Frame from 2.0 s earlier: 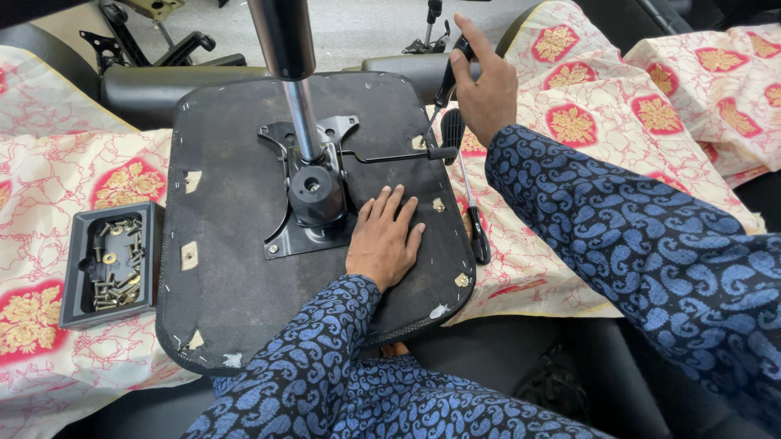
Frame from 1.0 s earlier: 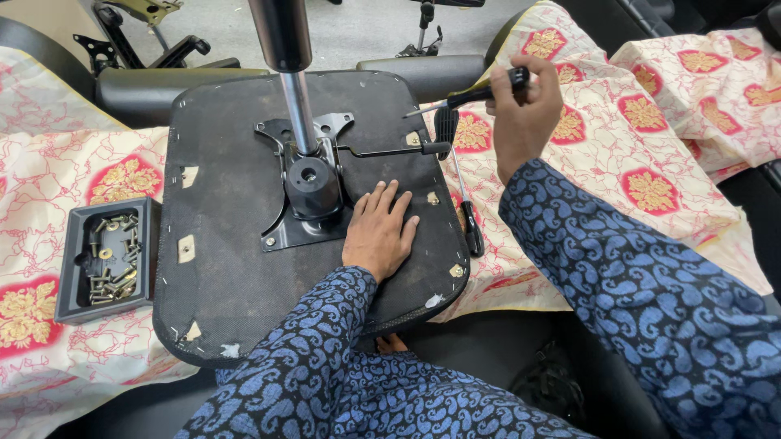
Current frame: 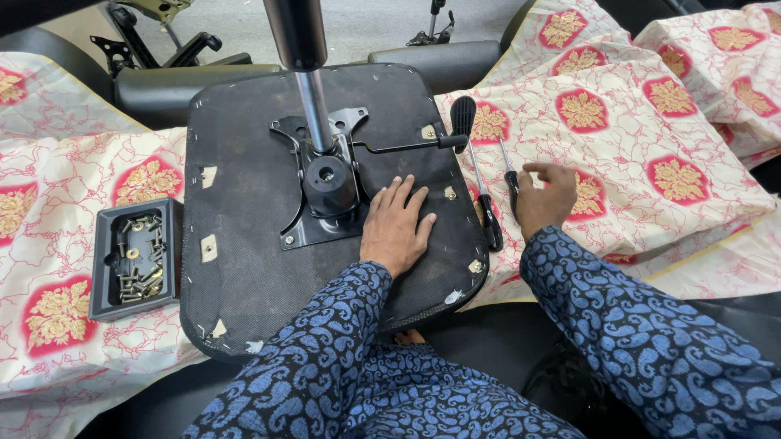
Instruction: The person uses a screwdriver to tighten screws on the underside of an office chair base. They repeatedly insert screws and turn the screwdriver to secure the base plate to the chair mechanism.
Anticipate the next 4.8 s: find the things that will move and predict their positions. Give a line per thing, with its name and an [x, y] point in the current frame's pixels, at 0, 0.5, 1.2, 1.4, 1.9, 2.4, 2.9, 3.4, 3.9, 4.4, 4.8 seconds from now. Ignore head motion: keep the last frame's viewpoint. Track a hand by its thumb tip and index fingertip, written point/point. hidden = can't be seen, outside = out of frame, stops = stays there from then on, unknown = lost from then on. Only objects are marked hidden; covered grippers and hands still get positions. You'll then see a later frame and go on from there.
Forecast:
black-handled screwdriver: [511, 182] [499, 187] [477, 196] stops
small brass-coloured screw: hidden hidden hidden hidden hidden hidden hidden hidden [238, 222] [236, 262] [186, 302]
left hand: [432, 217]/[423, 186] [399, 204]/[395, 197] [174, 228]/[176, 233] [126, 245]/[127, 248] [110, 254]/[99, 249] [118, 252]/[116, 245] [121, 249]/[112, 242] [144, 233]/[135, 232] [246, 224]/[238, 219] [241, 271]/[231, 266] [190, 309]/[182, 302]
right hand: [523, 174]/[527, 171] [473, 138]/[479, 131] [240, 181]/[237, 173] [190, 207]/[184, 199] [130, 236]/[118, 223] [131, 245]/[107, 236] [127, 242]/[109, 231] [141, 223]/[141, 215] [242, 216]/[240, 206] [295, 250]/[291, 239] [301, 264]/[298, 253]

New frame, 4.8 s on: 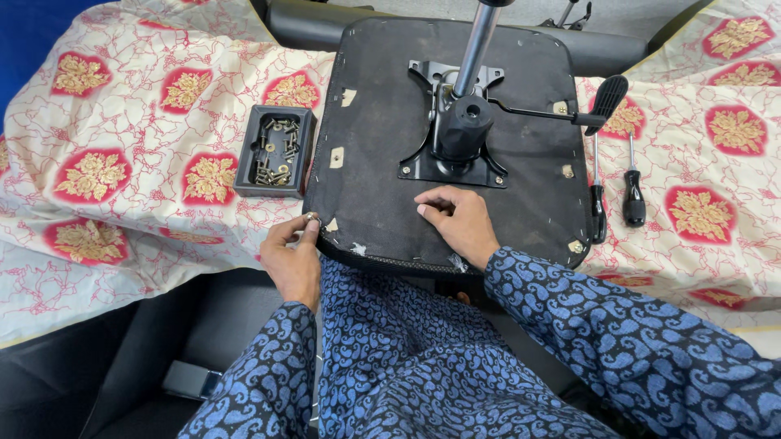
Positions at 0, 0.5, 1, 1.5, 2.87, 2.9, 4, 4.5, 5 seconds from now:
black-handled screwdriver: [633, 185] [633, 185] [632, 173] [663, 179] [308, 173] [308, 172] [296, 170] [305, 168] [311, 167]
left hand: [315, 224]/[309, 216] [324, 226]/[320, 216] [324, 232]/[316, 224] [324, 233]/[316, 226] [332, 223]/[318, 222] stops
right hand: [421, 210]/[419, 199] [425, 211]/[422, 203] [622, 172]/[635, 164] [651, 181]/[671, 186] [313, 151]/[320, 85] [312, 150]/[320, 85] [298, 161]/[282, 95] [309, 151]/[300, 86] [314, 148]/[311, 81]

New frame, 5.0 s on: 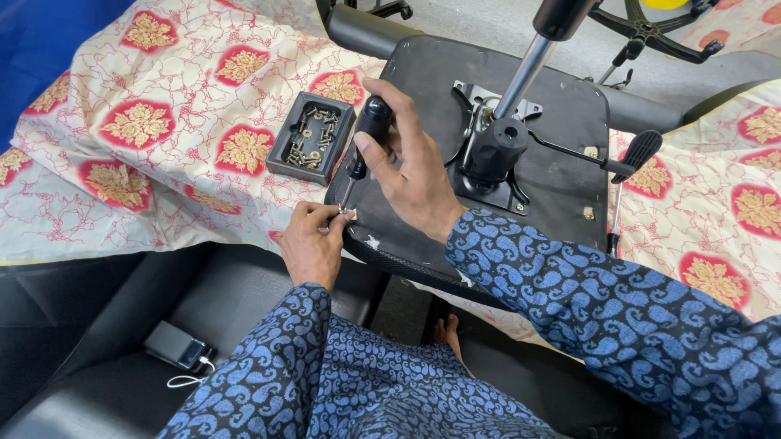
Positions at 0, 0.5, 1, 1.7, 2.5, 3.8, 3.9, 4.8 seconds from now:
black-handled screwdriver: [362, 151] [347, 153] [340, 160] [349, 152] [343, 159] [349, 167] [350, 167] [340, 165]
right hand: [359, 140]/[371, 80] [330, 145]/[330, 87] [317, 154]/[312, 102] [350, 127]/[346, 77] [329, 139]/[315, 98] [326, 162]/[321, 126] [335, 141]/[319, 103] [330, 149]/[316, 114]

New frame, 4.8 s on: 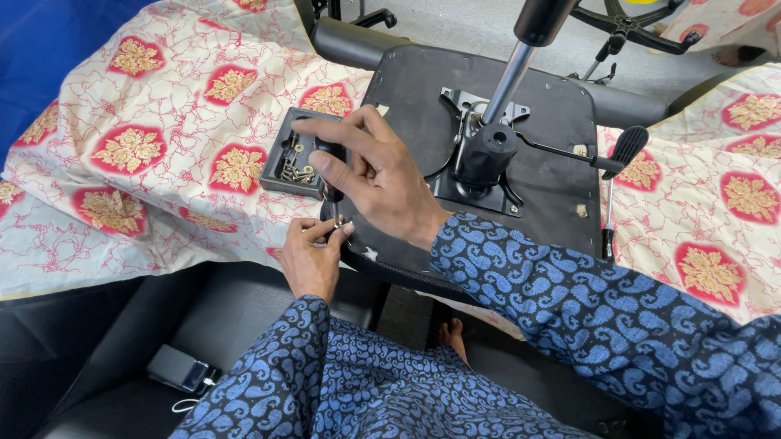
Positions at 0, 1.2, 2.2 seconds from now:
right hand: [320, 164]/[304, 130] [337, 164]/[320, 121] [336, 159]/[318, 131]

